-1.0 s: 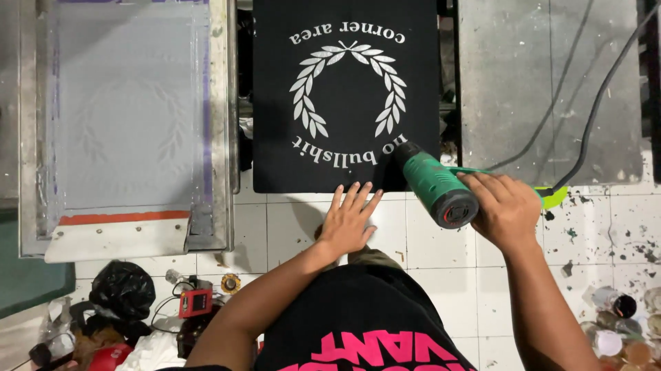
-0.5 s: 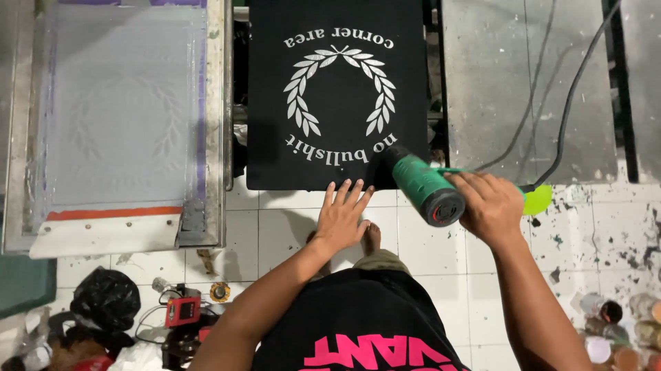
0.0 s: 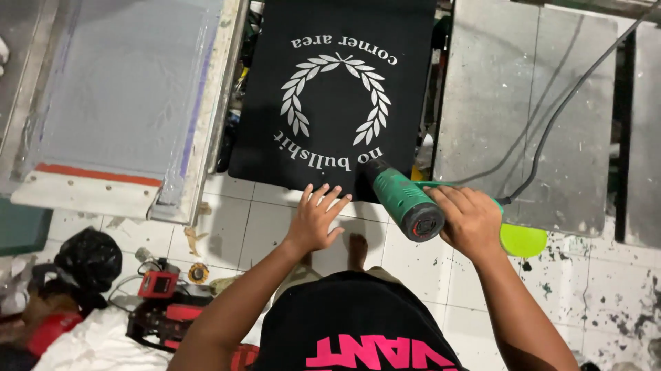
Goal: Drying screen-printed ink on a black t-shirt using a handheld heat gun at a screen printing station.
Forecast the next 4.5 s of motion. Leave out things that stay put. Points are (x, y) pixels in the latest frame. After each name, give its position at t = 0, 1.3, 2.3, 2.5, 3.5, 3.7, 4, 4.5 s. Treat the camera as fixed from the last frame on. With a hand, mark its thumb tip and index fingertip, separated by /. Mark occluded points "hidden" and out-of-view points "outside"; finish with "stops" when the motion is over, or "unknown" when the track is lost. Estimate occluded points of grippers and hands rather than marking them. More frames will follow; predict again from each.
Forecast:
green heat gun: (406, 202) (408, 198) (347, 210) (335, 212) (280, 194) (279, 196) (306, 211) (339, 216)
left hand: (344, 230)/(349, 196) (338, 226)/(342, 192) (281, 213)/(278, 179) (274, 211)/(272, 176) (260, 211)/(257, 174) (258, 209)/(257, 174) (256, 209)/(257, 175) (265, 209)/(267, 179)
right hand: (442, 215)/(432, 191) (443, 206)/(433, 187) (381, 221)/(371, 202) (368, 223)/(358, 204) (315, 195)/(301, 182) (313, 199)/(299, 185) (340, 220)/(326, 202) (371, 227)/(360, 212)

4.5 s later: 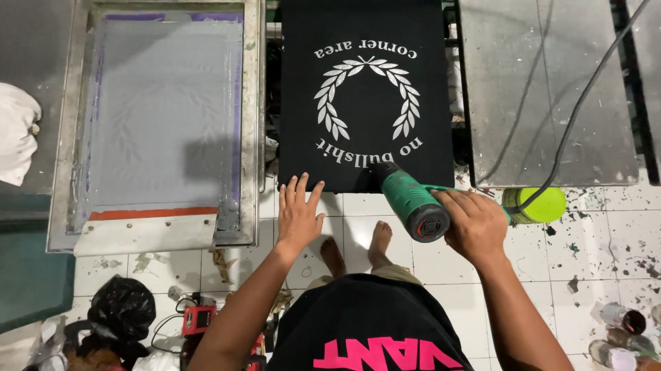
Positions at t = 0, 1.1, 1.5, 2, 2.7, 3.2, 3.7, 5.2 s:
green heat gun: (414, 203) (443, 88) (432, 81) (420, 82) (406, 100) (410, 96) (414, 89) (390, 80)
left hand: (322, 215)/(321, 185) (327, 113)/(307, 99) (324, 109)/(311, 80) (317, 107)/(307, 83) (316, 105)/(306, 83) (318, 100)/(307, 82) (321, 95)/(307, 82) (317, 121)/(301, 97)
right hand: (449, 207)/(436, 194) (478, 101)/(476, 75) (462, 99)/(467, 73) (435, 108)/(454, 95) (422, 127)/(436, 112) (436, 113)/(446, 105) (430, 117)/(446, 89) (422, 106)/(421, 78)

